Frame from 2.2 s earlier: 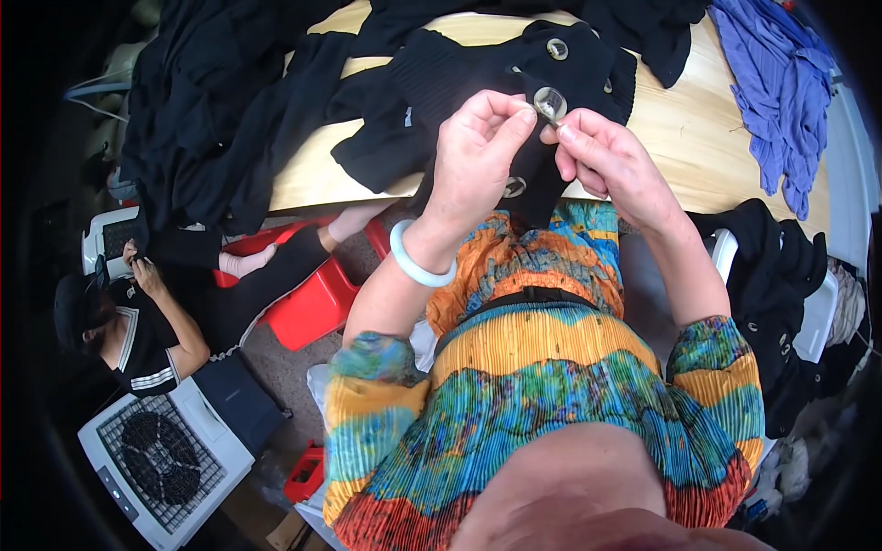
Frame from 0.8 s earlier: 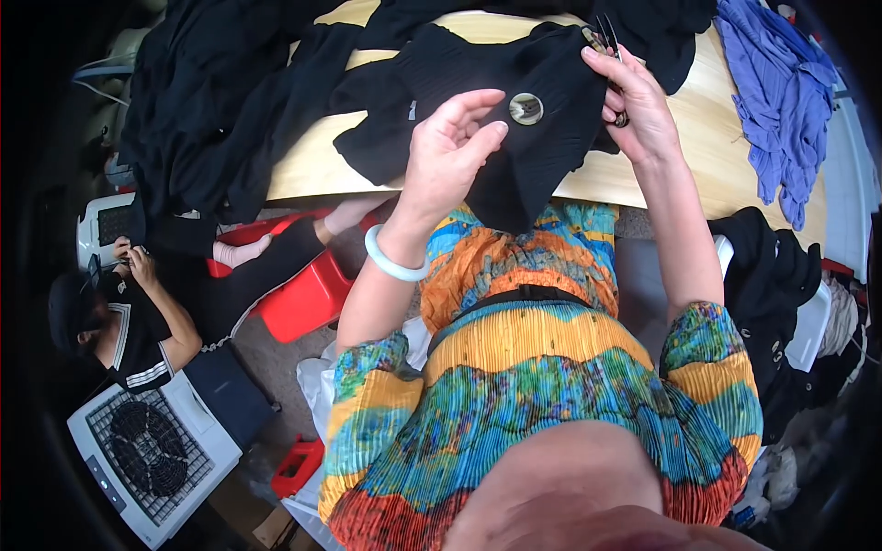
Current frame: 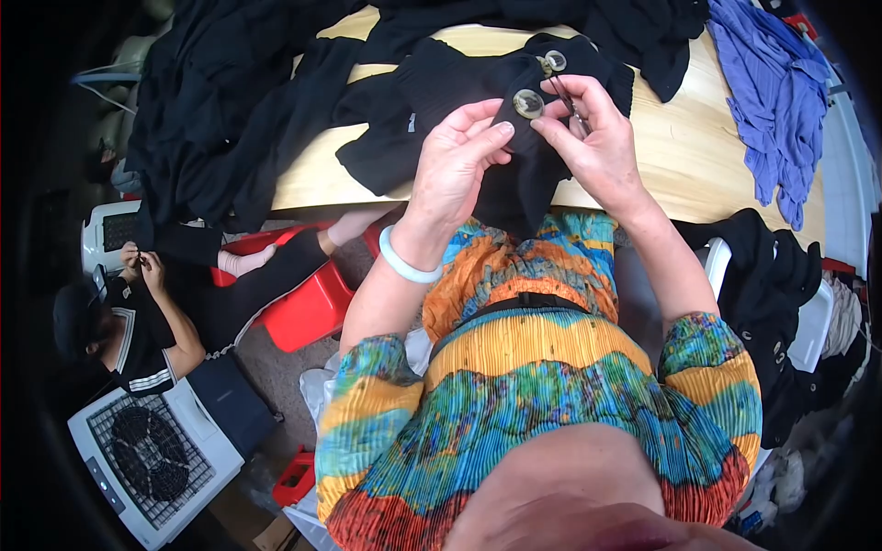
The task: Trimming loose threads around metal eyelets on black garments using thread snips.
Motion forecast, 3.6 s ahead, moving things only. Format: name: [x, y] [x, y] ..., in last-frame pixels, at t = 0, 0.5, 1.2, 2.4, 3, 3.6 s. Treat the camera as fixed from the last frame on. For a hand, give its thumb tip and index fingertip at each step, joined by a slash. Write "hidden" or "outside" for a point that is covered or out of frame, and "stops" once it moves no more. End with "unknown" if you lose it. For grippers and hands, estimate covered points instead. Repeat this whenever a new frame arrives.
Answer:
metal thread snips: [569, 105] [588, 109] [565, 102] [583, 102] [578, 108] [574, 114]
left hand: [506, 127]/[503, 104] [499, 104]/[491, 89] [525, 119]/[527, 105] [539, 109]/[539, 100] [538, 96]/[540, 96] [545, 106]/[546, 106]
right hand: [540, 121]/[551, 89] [548, 118]/[558, 88] [537, 110]/[549, 82] [557, 103]/[567, 81] unknown

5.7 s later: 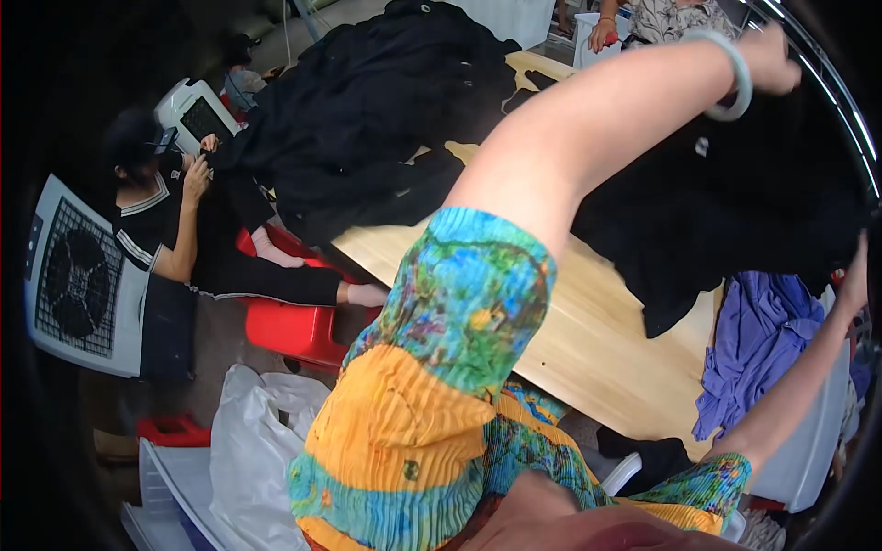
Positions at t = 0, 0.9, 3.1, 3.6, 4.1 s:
metal thread snips: hidden [511, 279] hidden [671, 343] hidden
black buttoned knit top: [724, 200] [576, 236] stops
black buttoned knit top: hidden [407, 86] [615, 311] [470, 233] [504, 318]
left hand: [794, 75]/[777, 60] [378, 18]/[374, 21] unknown

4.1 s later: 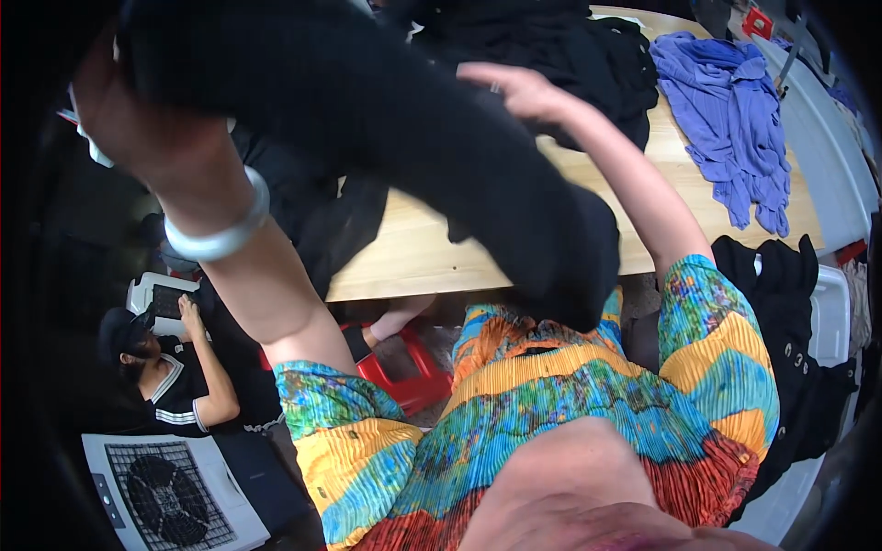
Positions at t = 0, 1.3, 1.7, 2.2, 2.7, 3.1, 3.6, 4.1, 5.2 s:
metal thread snips: hidden hidden [568, 162] [579, 139] [575, 151] [567, 153] [572, 145] [554, 182] [593, 173]
black buttoned knit top: [420, 138] [562, 177] [566, 217] [563, 221] [565, 224] [566, 227] [569, 220] [564, 226] [566, 227]
right hand: [494, 104]/[463, 73] [673, 81]/[668, 71] [549, 173]/[542, 146] [558, 158]/[548, 141] [563, 165]/[554, 166] [557, 167]/[559, 167] [575, 153]/[577, 146] [563, 190]/[551, 201] [568, 178]/[580, 154]

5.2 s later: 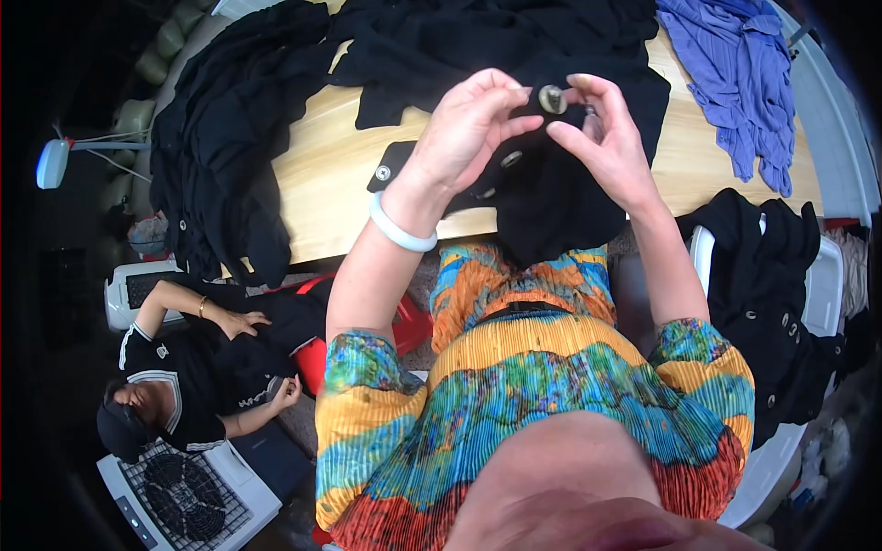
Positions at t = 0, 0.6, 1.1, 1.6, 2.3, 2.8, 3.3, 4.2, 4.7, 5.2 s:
metal thread snips: [591, 113] [636, 65] [609, 101] [578, 99] [562, 112] [547, 138] [575, 123] [564, 131] [572, 126] [586, 122]
black buttoned knit top: [558, 179] [576, 164] [571, 163] [570, 170] [565, 181] stops
left hand: [519, 89]/[522, 93] [523, 141]/[531, 107] [524, 142]/[534, 90] [518, 141]/[521, 121] [507, 120]/[512, 128] [516, 123]/[516, 130] [480, 88]/[501, 99] [533, 134]/[527, 121] [513, 115]/[520, 120] [486, 114]/[500, 120]
right hand: [560, 118]/[575, 88] [607, 71]/[617, 47] [590, 112]/[582, 65] [554, 123]/[546, 89] [555, 122]/[567, 97] [553, 152]/[558, 133] [553, 138]/[559, 93] [544, 142]/[553, 102] [549, 150]/[550, 106] [556, 143]/[562, 105]

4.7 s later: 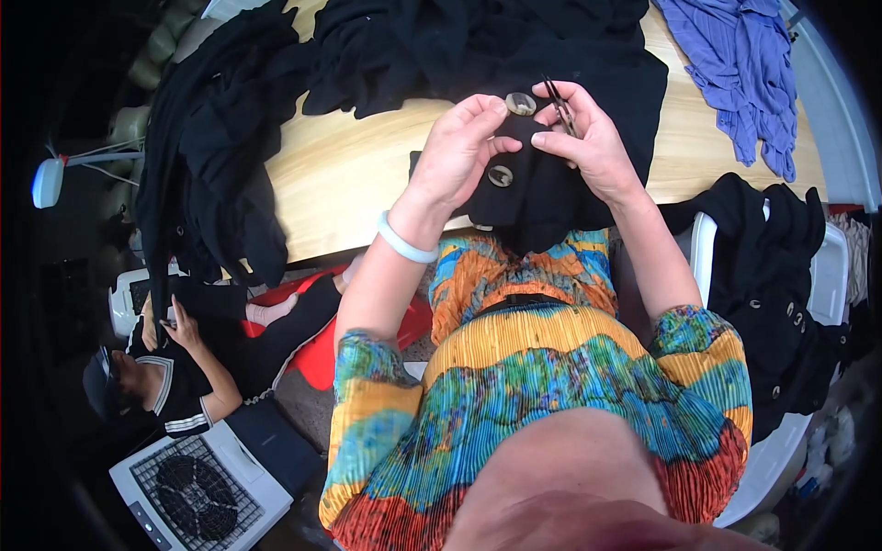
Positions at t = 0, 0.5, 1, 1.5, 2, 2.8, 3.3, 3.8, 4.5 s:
metal thread snips: [562, 110] [577, 106] [573, 127] [554, 110] [547, 104] [555, 133] [597, 72] [568, 131] [532, 124]
left hand: [499, 101]/[507, 106] [471, 102]/[486, 107] [501, 134]/[514, 121] [511, 151]/[516, 128] [521, 155]/[521, 128] [486, 105]/[496, 99] [488, 163]/[496, 126] [503, 164]/[493, 110] [509, 155]/[497, 88]
right hand: [537, 136]/[538, 91] [546, 129]/[551, 89] [541, 142]/[544, 97] [539, 120]/[530, 113] [526, 117]/[526, 118] [526, 140]/[527, 104] [563, 87]/[571, 57] [529, 140]/[538, 79] [516, 134]/[517, 116]

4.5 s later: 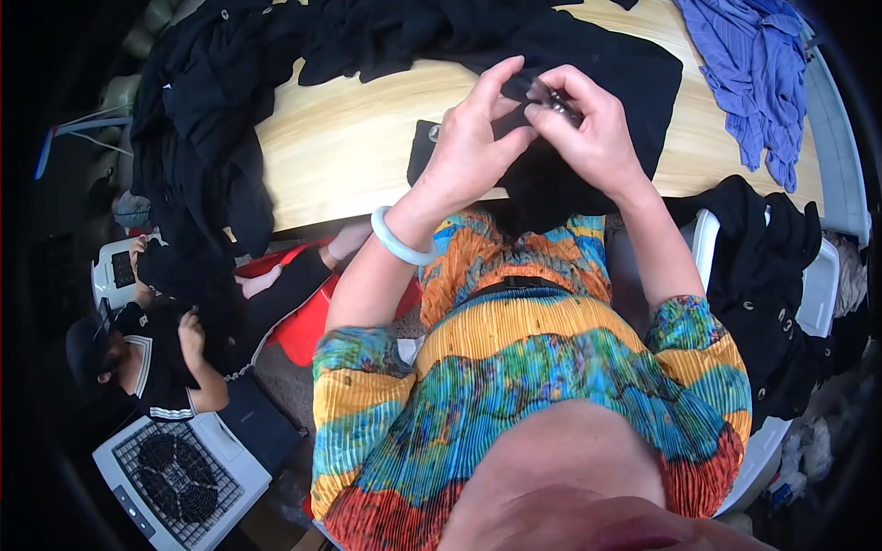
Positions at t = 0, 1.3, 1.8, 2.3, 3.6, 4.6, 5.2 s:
metal thread snips: [554, 102] [563, 89] [533, 109] [539, 105] [635, 48] [554, 73] [550, 85]
black buttoned knit top: [568, 163] [560, 156] [569, 137] [571, 137] [572, 135] [560, 138] [557, 135]
left hand: [525, 132]/[519, 61] [507, 103]/[503, 92] [500, 82]/[502, 87] [514, 90]/[516, 92] [503, 118]/[515, 100] [496, 104]/[498, 82] [502, 102]/[497, 100]
right hand: [537, 110]/[539, 93] [526, 108]/[535, 75] [545, 123]/[540, 121] [548, 107]/[537, 113] [608, 66]/[611, 39] [536, 96]/[531, 60] [531, 99]/[527, 63]

